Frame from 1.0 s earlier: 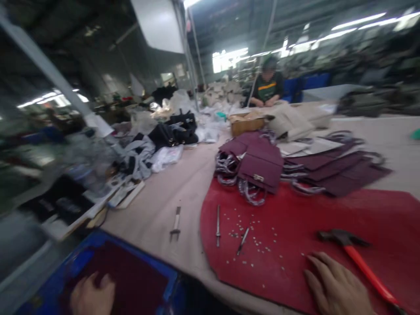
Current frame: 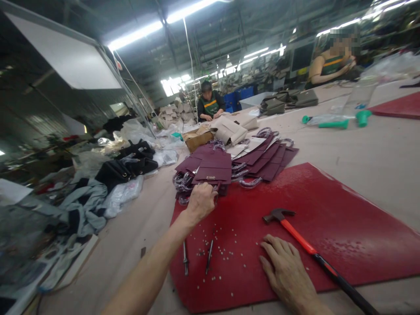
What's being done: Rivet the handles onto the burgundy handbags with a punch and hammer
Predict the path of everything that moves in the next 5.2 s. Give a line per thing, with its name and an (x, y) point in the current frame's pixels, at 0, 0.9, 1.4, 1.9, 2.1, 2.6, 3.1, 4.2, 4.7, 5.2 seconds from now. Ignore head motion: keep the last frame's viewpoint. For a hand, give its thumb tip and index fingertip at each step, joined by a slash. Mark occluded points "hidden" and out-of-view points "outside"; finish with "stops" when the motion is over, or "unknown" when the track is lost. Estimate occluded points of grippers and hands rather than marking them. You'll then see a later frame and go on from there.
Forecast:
burgundy handbag panel with handles: (214, 169) (255, 250) outside (258, 270) (243, 279) (248, 183) (245, 199) (235, 276) (251, 273) (252, 282)
left hand: (214, 193)/(212, 196) outside unknown
right hand: (265, 255)/(260, 245) (262, 231)/(261, 213) unknown

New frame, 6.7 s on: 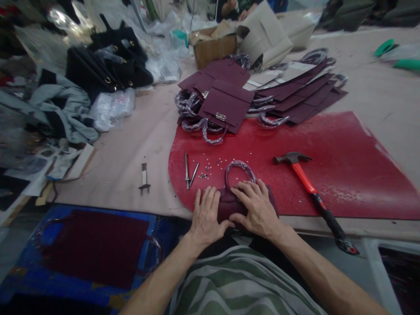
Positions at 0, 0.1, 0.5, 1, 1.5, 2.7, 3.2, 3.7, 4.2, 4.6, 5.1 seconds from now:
burgundy handbag panel with handles: (233, 206) (233, 205) (233, 204) (231, 207) (247, 211) (245, 209) (243, 207) (247, 210) (248, 212) stops
flat two-pronged metal punch: (144, 178) (144, 178) (144, 178) (144, 178) (144, 178) hidden (191, 177) (201, 170) (201, 169) (201, 168) (198, 177)
left hand: (232, 221)/(221, 191) (232, 221)/(221, 191) (227, 218)/(222, 190) (221, 217)/(222, 190) (190, 169)/(184, 175) unknown

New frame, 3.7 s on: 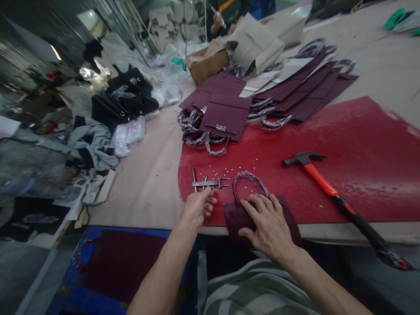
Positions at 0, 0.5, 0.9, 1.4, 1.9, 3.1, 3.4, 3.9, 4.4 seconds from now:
flat two-pronged metal punch: (207, 184) (209, 183) (210, 183) (207, 194) (215, 206) (212, 221) (214, 221) (216, 225) (218, 216)

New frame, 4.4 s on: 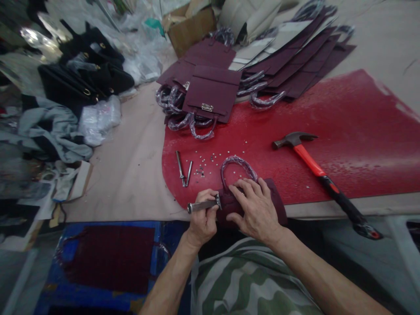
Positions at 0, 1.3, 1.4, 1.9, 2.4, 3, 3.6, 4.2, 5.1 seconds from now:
claw hammer with orange and black handle: (322, 177) (329, 197) (355, 199) (300, 240) (339, 178) (348, 187) (348, 187) (348, 187) (342, 187)
burgundy handbag panel with handles: (248, 205) (252, 215) (252, 215) (252, 215) (252, 215) (253, 212) (251, 207) (251, 206) (247, 209)
flat two-pronged metal punch: (204, 205) (220, 196) (219, 194) (218, 196) (216, 199) (213, 201) (254, 198) (258, 198) (269, 192)
left hand: (215, 205)/(217, 201) (222, 203)/(226, 199) (222, 203)/(226, 199) (221, 203)/(225, 200) (221, 203)/(224, 197) (220, 203)/(223, 199) (265, 200)/(266, 194) (266, 200)/(271, 195) (271, 198)/(276, 192)
right hand: (228, 212)/(229, 187) (320, 183)/(320, 192) (338, 197)/(332, 210) (317, 271)/(319, 271) (326, 178)/(324, 168) (269, 209)/(267, 184) (270, 207)/(268, 183) (272, 207)/(269, 183) (317, 188)/(322, 174)

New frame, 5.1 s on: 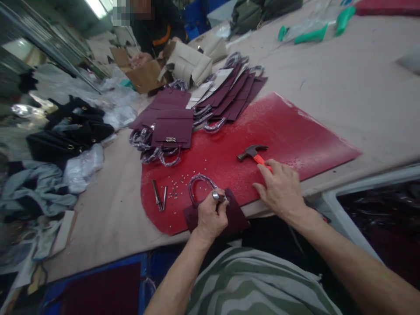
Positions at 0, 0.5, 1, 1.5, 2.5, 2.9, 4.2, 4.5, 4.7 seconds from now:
claw hammer with orange and black handle: (274, 179) (289, 188) (282, 200) (267, 175) stops
flat two-pronged metal punch: (219, 197) (221, 195) (223, 193) (221, 195) (167, 191) (169, 195) stops
left hand: (223, 201)/(226, 196) (223, 201)/(226, 198) (224, 202)/(226, 201) (223, 202)/(226, 201) (177, 200)/(177, 199) (197, 214)/(197, 212) (210, 219)/(200, 202) stops
right hand: (256, 184)/(257, 173) (269, 177)/(273, 188) (267, 210)/(277, 215) (252, 178)/(250, 171) (227, 206)/(219, 191) (226, 203)/(220, 198) (214, 211)/(212, 193) (217, 216)/(211, 198) (218, 216)/(211, 199)

